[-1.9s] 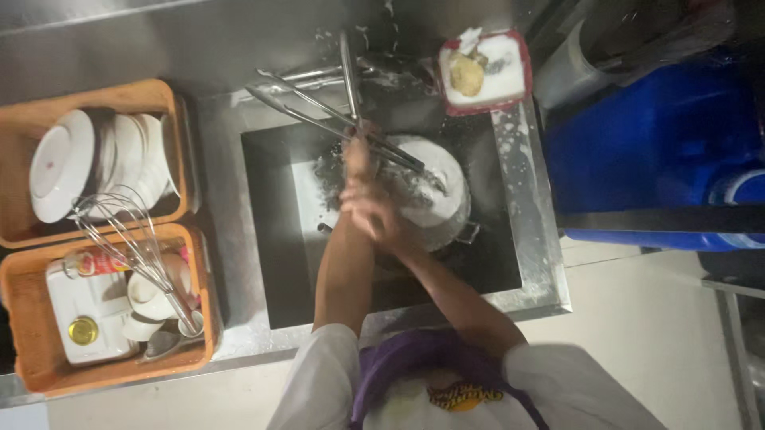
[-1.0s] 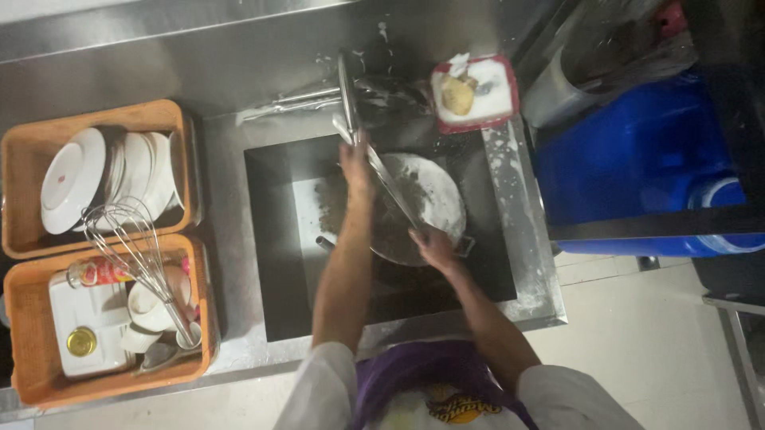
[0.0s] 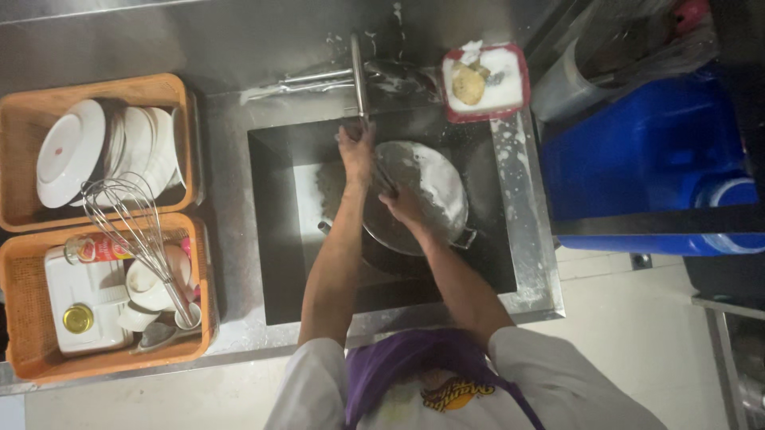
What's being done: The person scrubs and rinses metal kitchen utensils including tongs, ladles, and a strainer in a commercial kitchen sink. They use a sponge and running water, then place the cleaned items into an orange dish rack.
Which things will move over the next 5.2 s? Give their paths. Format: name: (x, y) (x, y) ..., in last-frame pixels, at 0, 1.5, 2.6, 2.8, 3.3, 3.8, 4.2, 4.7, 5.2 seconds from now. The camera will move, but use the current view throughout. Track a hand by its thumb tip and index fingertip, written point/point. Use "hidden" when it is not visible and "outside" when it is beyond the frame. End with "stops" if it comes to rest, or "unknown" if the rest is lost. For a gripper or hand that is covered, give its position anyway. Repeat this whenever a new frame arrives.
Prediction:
metal tongs: (380, 171) (389, 170) (398, 187) (394, 189) (375, 164) (398, 188) (372, 159) (341, 140) (199, 156)
left hand: (371, 120)/(362, 125) (366, 139)/(368, 128) (373, 121)/(376, 124) (370, 111)/(378, 118) (346, 105)/(352, 104) (382, 123)/(384, 116) (379, 121)/(358, 110) (346, 115)/(339, 99) (239, 162)/(220, 140)
right hand: (374, 195)/(388, 185) (394, 198)/(399, 211) (394, 220)/(393, 221) (392, 225)/(399, 225) (348, 167)/(348, 165) (379, 192)/(381, 194) (356, 165)/(361, 158) (354, 184)/(358, 165) (339, 204)/(341, 173)

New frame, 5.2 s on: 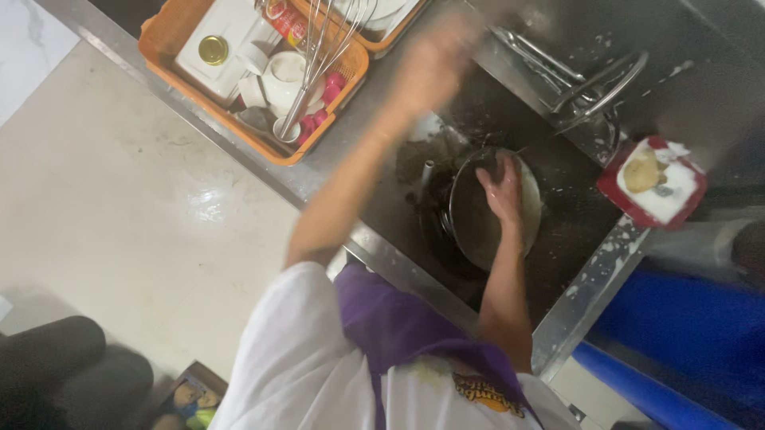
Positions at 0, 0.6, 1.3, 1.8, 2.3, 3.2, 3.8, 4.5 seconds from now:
metal tongs: (454, 30) (316, 32) (308, 53) (296, 59) (296, 67) (302, 69) stops
bunch of long metal ladles and serving utensils: (550, 67) (550, 67) (550, 67) (550, 67) (550, 67) (550, 67) (625, 165) (490, 186)
left hand: (468, 64)/(479, 34) (326, 59)/(301, 34) (342, 89)/(280, 49) (337, 112)/(288, 67) (338, 94)/(306, 69) (537, 135)/(547, 136) (494, 109)/(497, 109) (522, 166)/(521, 163)
right hand: (474, 166)/(496, 146) (466, 192)/(473, 181) (472, 195)/(477, 186) (512, 131)/(508, 131) (529, 122)/(520, 127) (642, 64)/(627, 71) (732, 209)/(764, 218) (518, 110)/(520, 122)

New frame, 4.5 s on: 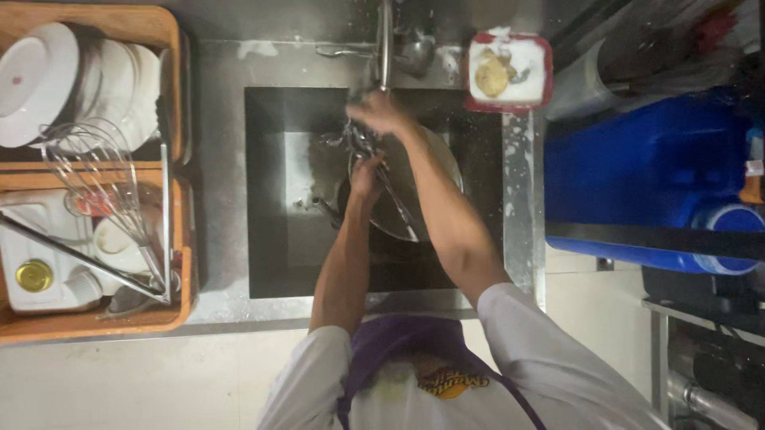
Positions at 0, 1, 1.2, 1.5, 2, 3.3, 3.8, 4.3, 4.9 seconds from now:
bunch of long metal ladles and serving utensils: (380, 171) (392, 162) (401, 172) (383, 142) (382, 140) (414, 170) (434, 174) (429, 189) (423, 185)
left hand: (385, 143)/(384, 140) (387, 126)/(398, 123) (375, 118)/(385, 109) (357, 82)/(371, 83) (357, 78)/(375, 81) (379, 107)/(377, 94) (379, 124)/(377, 118) (369, 124)/(385, 127) (355, 138)/(385, 126)
right hand: (341, 104)/(355, 106) (406, 192)/(407, 196) (415, 204)/(421, 216) (387, 167)/(391, 189) (388, 175)/(391, 188) (441, 202)/(446, 197) (464, 197)/(467, 187) (450, 217)/(462, 224) (448, 205)/(449, 211)

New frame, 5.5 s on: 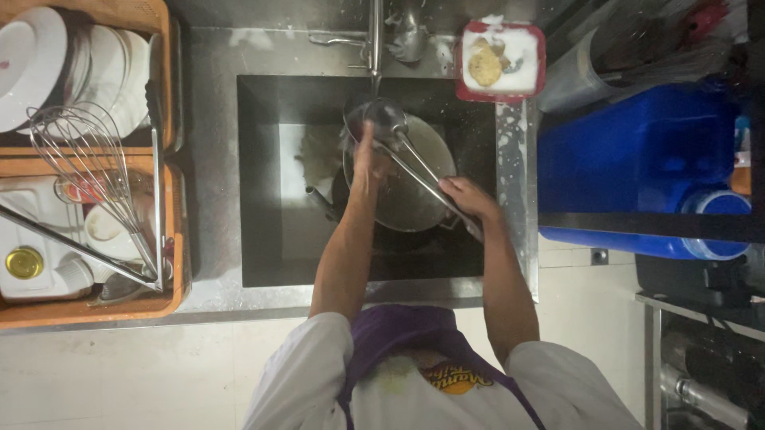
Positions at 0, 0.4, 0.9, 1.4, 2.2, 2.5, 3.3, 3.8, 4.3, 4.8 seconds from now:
bunch of long metal ladles and serving utensils: (411, 165) (390, 152) (379, 116) (395, 136) (364, 96) (340, 82) (182, 158) (79, 207) (80, 212) (66, 202)
left hand: (364, 115)/(378, 120) (361, 97)/(359, 95) (349, 101)/(345, 89) (383, 97)/(363, 99) (377, 84)/(363, 66) (352, 51)/(360, 52) unknown
right hand: (438, 181)/(435, 192) (402, 172)/(399, 177) (371, 103)/(376, 94) (378, 113)/(386, 106) (353, 104)/(357, 98) (340, 117)/(343, 103) (339, 118)/(337, 116) (356, 119)/(357, 122) (343, 114)/(344, 115) (358, 108)/(359, 106)

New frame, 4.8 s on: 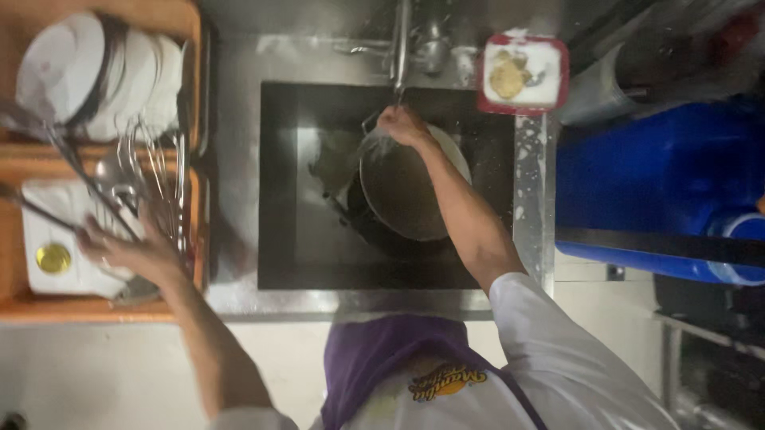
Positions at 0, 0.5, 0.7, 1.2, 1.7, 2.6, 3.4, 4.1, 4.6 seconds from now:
small metal ladle: (409, 51) (416, 54) (416, 55) (457, 37) (386, 171) (399, 170) (400, 161) (400, 158) (395, 120)
left hand: (144, 207)/(81, 217) (399, 132)/(395, 122) (405, 110)/(404, 107) (393, 106)/(388, 101) (374, 136)/(390, 135) (387, 99)/(391, 113) (391, 89)/(401, 87) (410, 107)/(394, 95) (275, 279)/(240, 270)
right hand: (378, 117)/(379, 115) (462, 25)/(462, 25) (451, 43)/(468, 37) (487, 28)/(492, 12) (365, 120)/(365, 114) (400, 188)/(391, 201) (396, 159)/(390, 164) (390, 150)/(388, 153) (382, 100)/(380, 115)

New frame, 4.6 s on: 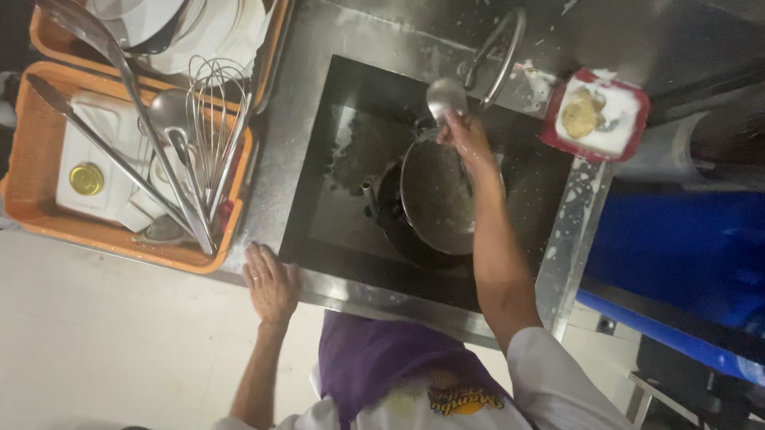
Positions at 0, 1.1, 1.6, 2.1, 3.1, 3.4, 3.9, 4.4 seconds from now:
metal tongs: (167, 153) (167, 153) (167, 153) (167, 153) (167, 153) (167, 153) (167, 153) (133, 164)
bunch of long metal ladles and serving utensils: (165, 143) (165, 143) (165, 143) (165, 143) (156, 131) (181, 133) (166, 157) (132, 166)
small metal ladle: (454, 129) (455, 152) (458, 146) (474, 211) (434, 169) (270, 151) (175, 122) (118, 149)
left hand: (295, 254)/(265, 236) (474, 110)/(476, 111) (476, 108)/(475, 101) (471, 62)/(462, 69) (218, 139)/(202, 126) (210, 144)/(164, 126) (168, 141)/(160, 124) (144, 150)/(113, 144)
right hand: (450, 106)/(442, 120) (451, 136)/(446, 138) (439, 151)/(435, 163) (471, 223)/(472, 230) (421, 186)/(425, 193) (278, 187)/(285, 193) (196, 160)/(185, 139) (213, 175)/(240, 138)

